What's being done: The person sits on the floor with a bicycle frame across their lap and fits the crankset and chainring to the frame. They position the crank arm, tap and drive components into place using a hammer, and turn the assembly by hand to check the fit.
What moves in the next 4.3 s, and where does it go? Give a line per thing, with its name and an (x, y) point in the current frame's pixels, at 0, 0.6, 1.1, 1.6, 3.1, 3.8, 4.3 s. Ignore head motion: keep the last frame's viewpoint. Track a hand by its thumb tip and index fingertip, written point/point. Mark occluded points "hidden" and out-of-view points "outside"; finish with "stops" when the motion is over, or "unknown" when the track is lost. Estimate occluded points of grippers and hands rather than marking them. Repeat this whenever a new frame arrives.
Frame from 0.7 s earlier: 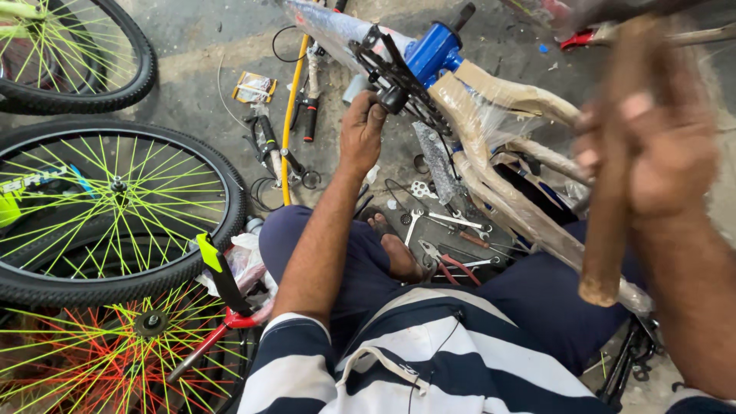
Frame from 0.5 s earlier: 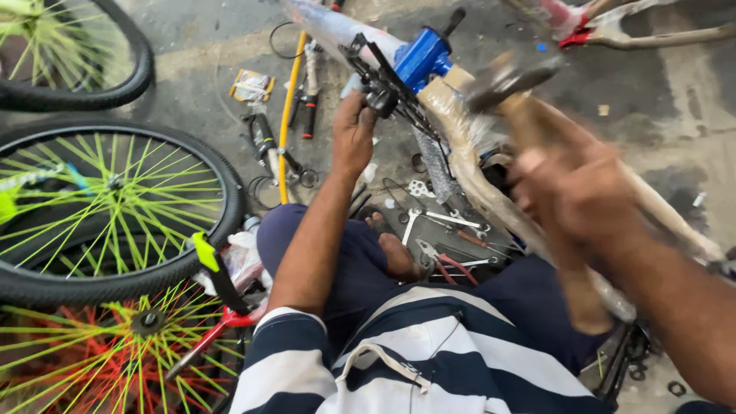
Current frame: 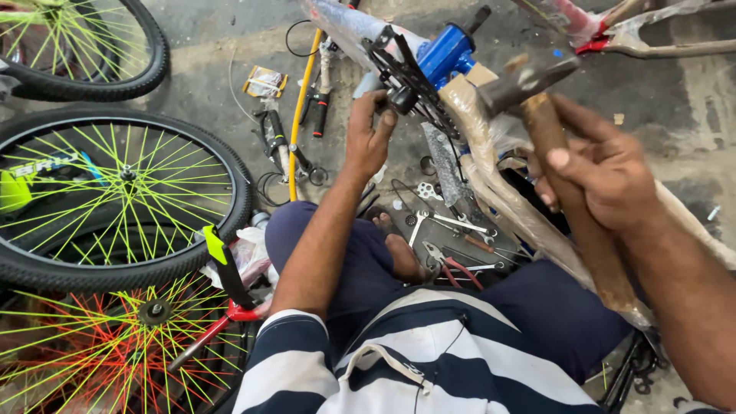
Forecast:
wooden-handled hammer: (559, 170) (540, 175) (542, 176) (543, 175) hidden (474, 272) (474, 272)
blue bicycle frame wrapped in cardboard and plastic: (462, 92) (467, 91) (466, 89) (466, 88) (480, 82) (523, 84) (508, 108)
black crankset with chainring: (412, 83) (412, 87) (412, 83) (409, 81) (428, 80) (466, 102) (453, 150)
left hand: (392, 112)/(383, 95) (420, 148)/(393, 116) (411, 182)/(400, 118) (392, 170)/(388, 150) (377, 56)/(387, 55) (415, 80)/(414, 65) (456, 180)/(445, 165)
right hand: (555, 156)/(550, 94) (538, 168)/(523, 113) (536, 166)/(522, 109) (534, 164)/(520, 107) (462, 252)/(453, 236) (616, 201)/(641, 186) (597, 208)/(630, 202)

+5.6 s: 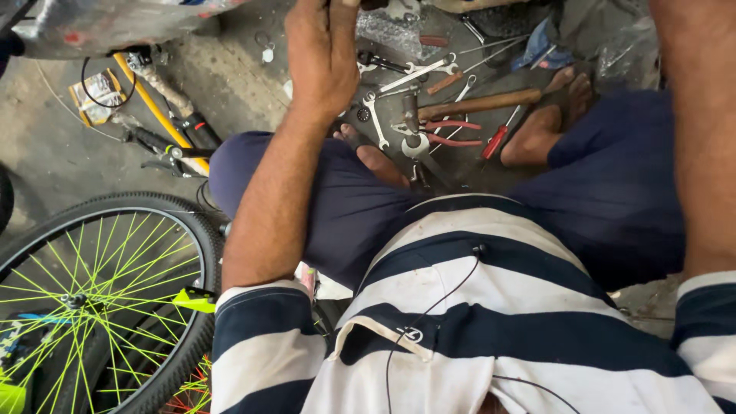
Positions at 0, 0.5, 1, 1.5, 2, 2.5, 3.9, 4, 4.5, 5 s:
blue bicycle frame wrapped in cardboard and plastic: (195, 17) outside outside outside outside outside outside outside outside outside
black crankset with chainring: hidden outside outside (211, 12) outside outside outside outside outside outside
black crank arm: (385, 63) (385, 63) (382, 52) (386, 59) (390, 64) (392, 68) hidden outside outside outside
left hand: outside/(348, 0) (289, 4)/(311, 3) (342, 22)/(349, 33) (384, 49)/(364, 37) (400, 60)/(380, 44) (393, 54)/(380, 57) outside outside outside outside

